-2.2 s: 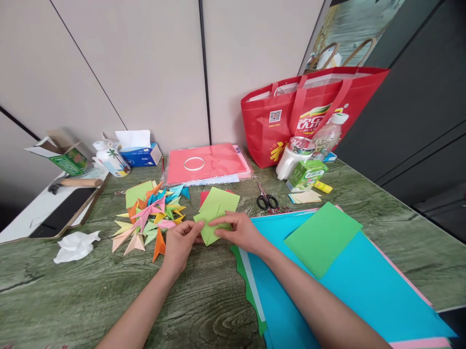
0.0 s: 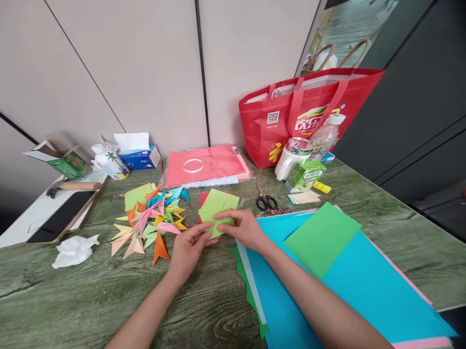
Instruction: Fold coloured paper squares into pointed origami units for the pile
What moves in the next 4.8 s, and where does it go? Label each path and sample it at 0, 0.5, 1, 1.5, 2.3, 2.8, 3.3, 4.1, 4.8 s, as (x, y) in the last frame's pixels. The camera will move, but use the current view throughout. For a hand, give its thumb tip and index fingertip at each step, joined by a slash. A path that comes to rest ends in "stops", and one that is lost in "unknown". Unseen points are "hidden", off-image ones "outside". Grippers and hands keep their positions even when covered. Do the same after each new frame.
light green folded origami paper: (214, 227) (218, 225) (215, 225) (212, 226) (211, 216) (206, 214) (206, 214) (207, 220) (215, 234)
left hand: (214, 233)/(215, 225) (215, 235)/(215, 221) (218, 238)/(217, 225) (219, 240)/(219, 229) (215, 236)/(213, 225) (210, 231)/(209, 220) (208, 230)/(209, 221) (206, 229)/(205, 216) (216, 242)/(218, 227)
right hand: (219, 227)/(214, 218) (220, 225)/(215, 216) (220, 227)/(214, 218) (218, 233)/(214, 219) (216, 235)/(219, 202) (221, 227)/(222, 200) (220, 221)/(220, 204) (217, 218)/(214, 218) (222, 220)/(222, 207)

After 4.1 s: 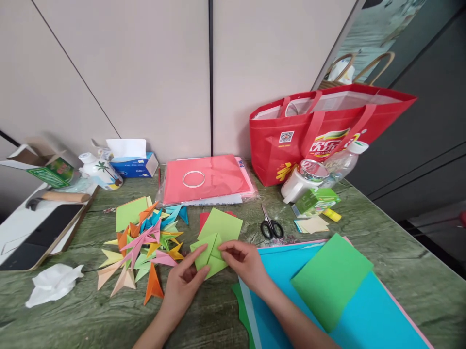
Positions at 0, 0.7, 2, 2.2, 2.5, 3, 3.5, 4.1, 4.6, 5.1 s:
light green folded origami paper: (210, 255) (219, 276) (224, 288) (224, 294) (227, 293) (205, 266) (209, 259) (217, 264) stops
left hand: (210, 269)/(207, 247) (221, 288)/(222, 266) (221, 286)/(226, 279) (216, 279)/(221, 280) (221, 285)/(228, 282) (203, 266)/(205, 254) (214, 280)/(214, 257) (214, 280)/(218, 261) (209, 273)/(211, 259) (205, 271)/(207, 260)
right hand: (222, 254)/(218, 253) (228, 261)/(228, 241) (225, 265)/(225, 257) (223, 269)/(222, 257) (223, 267)/(231, 261) (216, 288)/(211, 280) (223, 276)/(221, 264) (219, 276)/(216, 265) (220, 276)/(219, 263) (216, 286)/(222, 271)

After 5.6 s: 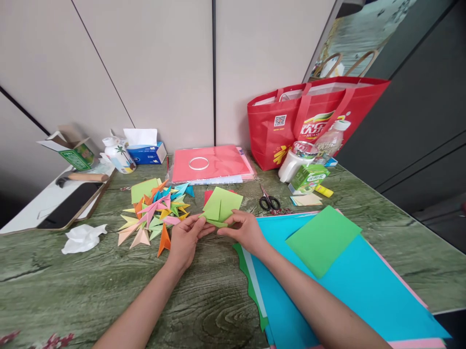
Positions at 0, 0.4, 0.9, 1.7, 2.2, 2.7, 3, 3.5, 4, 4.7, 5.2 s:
light green folded origami paper: (218, 214) (220, 216) (220, 219) (221, 220) (222, 218) (222, 219) (221, 225) (217, 223) (208, 217) (211, 216) (213, 215)
left hand: (206, 219)/(208, 217) (208, 219)/(211, 217) (210, 223)/(212, 219) (210, 223)/(213, 222) (211, 225)/(213, 220) (214, 226)/(215, 220) (219, 233)/(219, 228) (218, 230)/(215, 226) (209, 223)/(207, 219) stops
right hand: (217, 231)/(224, 230) (217, 236)/(221, 222) (219, 230)/(217, 221) (221, 230)/(218, 221) (224, 228)/(219, 219) (223, 230)/(219, 221) (221, 236)/(216, 227) (220, 235)/(220, 223) (220, 227)/(225, 224) (222, 225)/(231, 214) (220, 227)/(226, 210)

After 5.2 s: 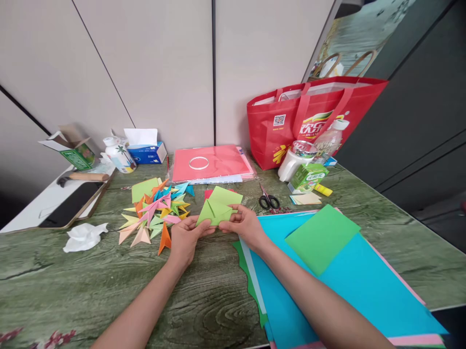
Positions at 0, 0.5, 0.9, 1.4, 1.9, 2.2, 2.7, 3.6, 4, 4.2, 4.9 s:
light green folded origami paper: (213, 214) (214, 216) (218, 218) (218, 221) (216, 220) (215, 218) (221, 226) (214, 227) (215, 227) (215, 229) (211, 229)
left hand: (211, 223)/(210, 219) (213, 225)/(210, 221) (215, 225)/(214, 223) (219, 228)/(215, 225) (216, 225)/(212, 222) (213, 223)/(209, 219) (212, 222)/(211, 219) (213, 221)/(218, 222) stops
right hand: (220, 225)/(226, 209) (221, 227)/(227, 213) (221, 230)/(219, 223) (219, 231)/(221, 222) (225, 231)/(218, 219) (228, 232)/(218, 219) (223, 228)/(218, 219) (221, 224)/(219, 213) (225, 221)/(224, 219) (224, 222)/(224, 221) (219, 225)/(210, 217)

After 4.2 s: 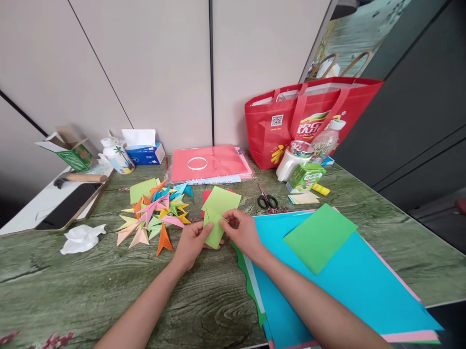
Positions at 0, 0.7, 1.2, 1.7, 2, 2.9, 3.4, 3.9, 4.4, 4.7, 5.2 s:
light green folded origami paper: (213, 229) (209, 229) (211, 231) (215, 237) (216, 240) (212, 231) (209, 228) (206, 226) (206, 225) (209, 227) (212, 229)
left hand: (216, 224)/(221, 227) (212, 221)/(219, 224) (214, 222)/(220, 228) (224, 237)/(224, 237) (227, 238)/(226, 243) (218, 226)/(220, 230) (216, 223)/(212, 226) (211, 220)/(210, 222) (211, 221)/(209, 226) (214, 222)/(213, 225) (216, 223)/(217, 223)
right hand: (223, 222)/(223, 221) (218, 225)/(208, 216) (215, 228)/(215, 227) (219, 224)/(217, 212) (218, 224)/(218, 220) (220, 217)/(217, 221) (218, 225)/(215, 224) (216, 229)/(211, 221) (215, 229)/(210, 226) (218, 226)/(215, 224) (219, 227)/(218, 222)

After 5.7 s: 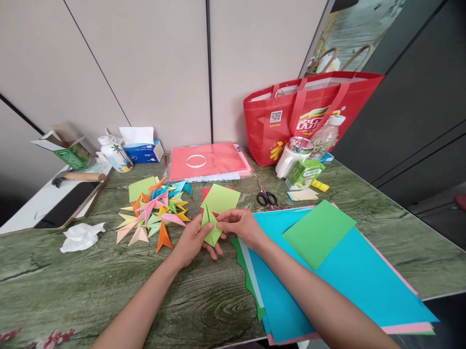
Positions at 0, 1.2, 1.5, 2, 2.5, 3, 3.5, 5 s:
light green folded origami paper: (210, 227) (212, 231) (217, 238) (219, 242) (219, 240) (217, 237) (215, 232) (214, 237)
left hand: (216, 222)/(216, 222) (223, 233)/(219, 217) (227, 242)/(218, 215) (228, 247)/(224, 218) (228, 245)/(224, 216) (227, 239)/(219, 214) (225, 234)/(219, 214) (213, 224)/(211, 230)
right hand: (218, 226)/(218, 221) (217, 225)/(216, 222) (218, 221)/(218, 221) (221, 216)/(218, 218) (219, 214)/(220, 220) (217, 221)/(220, 226) (216, 218)/(218, 227) (212, 226)/(216, 232)

